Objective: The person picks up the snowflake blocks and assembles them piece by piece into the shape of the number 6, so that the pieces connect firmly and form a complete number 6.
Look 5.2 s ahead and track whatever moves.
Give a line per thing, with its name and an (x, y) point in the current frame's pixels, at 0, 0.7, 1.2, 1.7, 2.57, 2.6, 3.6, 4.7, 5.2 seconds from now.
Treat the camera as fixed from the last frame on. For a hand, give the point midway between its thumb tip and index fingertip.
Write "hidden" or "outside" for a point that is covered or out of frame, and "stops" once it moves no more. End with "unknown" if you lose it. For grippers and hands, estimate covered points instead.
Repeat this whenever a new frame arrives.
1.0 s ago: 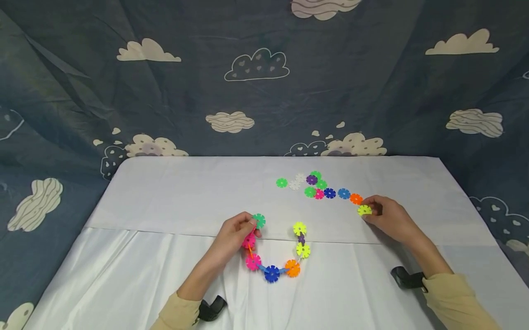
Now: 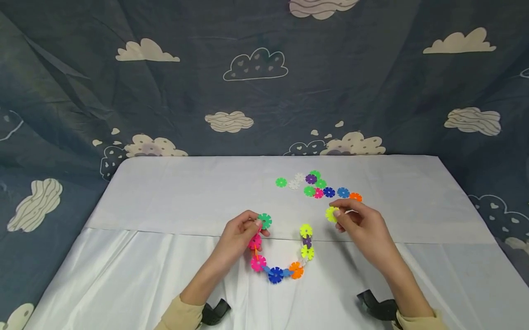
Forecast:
yellow snowflake block: (332, 214) (297, 221) (284, 222) (284, 226) (278, 228) (278, 228) (271, 224) (269, 229) (275, 229)
orange snowflake block: (355, 198) (355, 198) (355, 198) (355, 198) (355, 198) (355, 198) (355, 198) (357, 205) (337, 214)
right hand: (339, 210) (306, 219) (295, 223) (293, 226) (288, 226) (288, 226) (360, 201) (362, 202) (342, 210)

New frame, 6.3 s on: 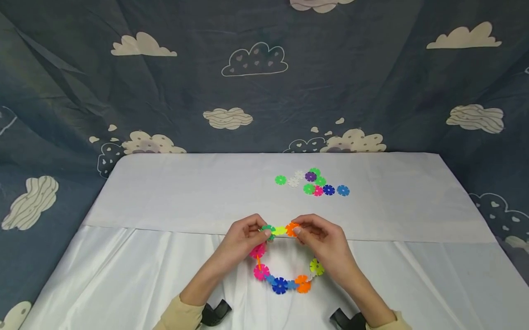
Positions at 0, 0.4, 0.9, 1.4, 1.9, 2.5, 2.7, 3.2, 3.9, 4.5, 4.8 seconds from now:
yellow snowflake block: (279, 231) (280, 234) (280, 233) (274, 238) (267, 238) (262, 238) stops
orange snowflake block: (292, 229) (291, 232) (289, 230) (282, 231) (275, 230) (270, 231) stops
light blue snowflake block: (343, 190) (343, 190) (343, 190) (343, 190) (343, 190) (343, 190) (343, 190) (345, 191) (345, 205) (315, 220) (300, 226)
right hand: (301, 226) (297, 230) (297, 227) (295, 228) (311, 218) (351, 194) (356, 188) (350, 190) (353, 202) (322, 217) (308, 224)

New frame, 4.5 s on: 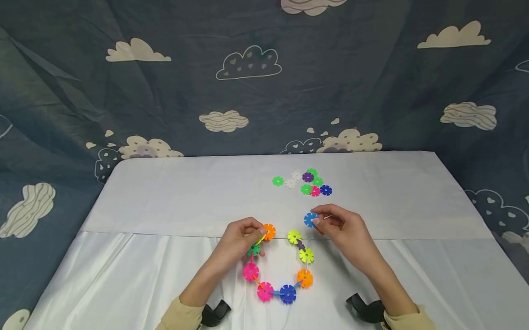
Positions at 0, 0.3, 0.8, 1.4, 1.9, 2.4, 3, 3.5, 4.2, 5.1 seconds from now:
multicolored snowflake block assembly: (279, 265) (280, 264) (280, 265) (281, 266) (281, 268) (280, 269) (280, 270) (279, 269) (277, 269) (272, 244)
yellow snowflake block: (260, 240) (260, 240) (261, 240) (262, 242) (262, 243) (259, 247) (258, 248) (257, 248) (256, 250) hidden
orange snowflake block: (268, 232) (267, 231) (269, 232) (270, 234) (270, 236) (267, 238) (266, 238) (265, 239) (265, 239) (258, 221)
light blue snowflake block: (311, 220) (296, 226) (282, 231) (282, 233) (280, 236) (279, 236) (278, 237) (277, 236) (276, 239) (270, 222)
right hand: (319, 217) (305, 224) (294, 233) (292, 236) (291, 240) (295, 230) (301, 235) (296, 233) (293, 234) (327, 204)

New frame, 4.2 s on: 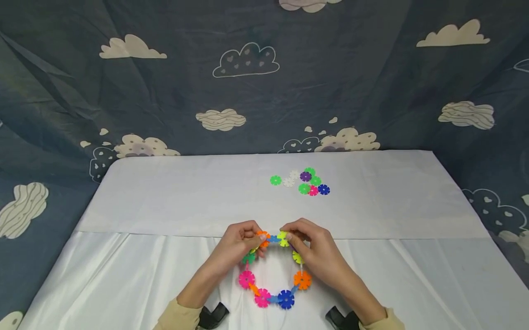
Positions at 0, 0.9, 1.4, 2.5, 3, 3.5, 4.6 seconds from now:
multicolored snowflake block assembly: (274, 270) (269, 244) (272, 252) (271, 241) (275, 244) (277, 247) (276, 249)
yellow snowflake block: (254, 250) hidden hidden hidden hidden (257, 232) (260, 234)
orange snowflake block: (262, 239) (255, 221) (257, 224) (257, 219) (264, 223) (269, 228) (270, 231)
light blue snowflake block: (274, 239) (267, 222) (270, 227) (269, 220) (276, 223) (282, 229) hidden
dark blue snowflake block: (323, 190) (323, 190) (323, 189) (331, 201) (312, 216) (292, 224) (285, 228)
left hand: (274, 238) (265, 224) (266, 227) (268, 220) (275, 225) (281, 228) (284, 233)
right hand: (291, 234) (325, 204) (331, 187) (339, 196) (321, 211) (303, 222) (292, 224)

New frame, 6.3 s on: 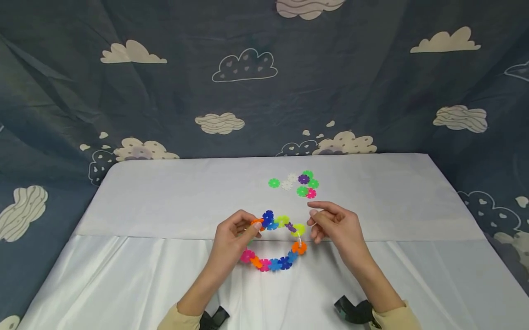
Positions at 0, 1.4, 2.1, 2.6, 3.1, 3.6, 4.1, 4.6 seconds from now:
orange snowflake block: (257, 222) (256, 221) (258, 222) (258, 222) (259, 223) (261, 225) (266, 231) (268, 232)
light blue snowflake block: (272, 225) (271, 224) (273, 226) (273, 227) (273, 228) (276, 230) (281, 236) (283, 238)
dark blue snowflake block: (268, 218) (267, 217) (269, 219) (269, 219) (269, 221) (272, 223) (277, 228) (279, 229)
green snowflake block: (303, 192) (301, 190) (313, 196) (316, 208) (309, 218) (298, 218) (290, 224) (290, 222)
left hand: (269, 224) (267, 223) (269, 224) (270, 224) (269, 225) (273, 227) (279, 232) (280, 235)
right hand: (316, 208) (309, 189) (320, 193) (325, 205) (319, 214) (309, 214) (300, 221) (299, 222)

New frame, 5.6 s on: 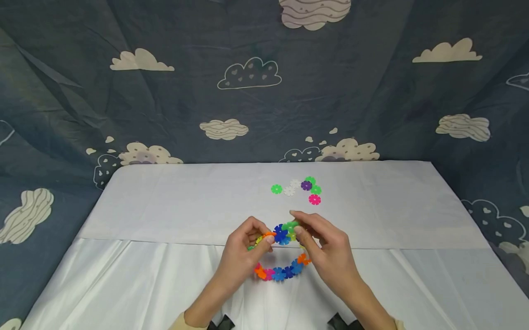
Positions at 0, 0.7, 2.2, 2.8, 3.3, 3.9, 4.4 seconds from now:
multicolored snowflake block assembly: (279, 253) (272, 259) (268, 263) (269, 262) (271, 262) (274, 263) (278, 262)
yellow snowflake block: (259, 240) (250, 255) (245, 255) (245, 255) (248, 255) (250, 256) (253, 258)
orange snowflake block: (269, 235) (256, 245) (249, 245) (250, 244) (253, 245) (254, 246) (260, 248)
light blue snowflake block: (284, 240) (267, 241) (260, 239) (261, 239) (262, 238) (265, 240) (271, 244)
dark blue snowflake block: (280, 233) (263, 235) (254, 234) (254, 233) (257, 233) (259, 235) (267, 240)
green snowflake block: (290, 225) (268, 224) (257, 223) (258, 222) (259, 221) (263, 223) (270, 227)
pink snowflake block: (314, 199) (314, 199) (314, 199) (315, 199) (318, 204) (314, 211) (307, 221)
left hand: (280, 235) (271, 226) (263, 226) (264, 225) (266, 224) (269, 225) (277, 228)
right hand: (299, 223) (290, 231) (325, 195) (322, 200) (325, 201) (324, 209) (317, 218)

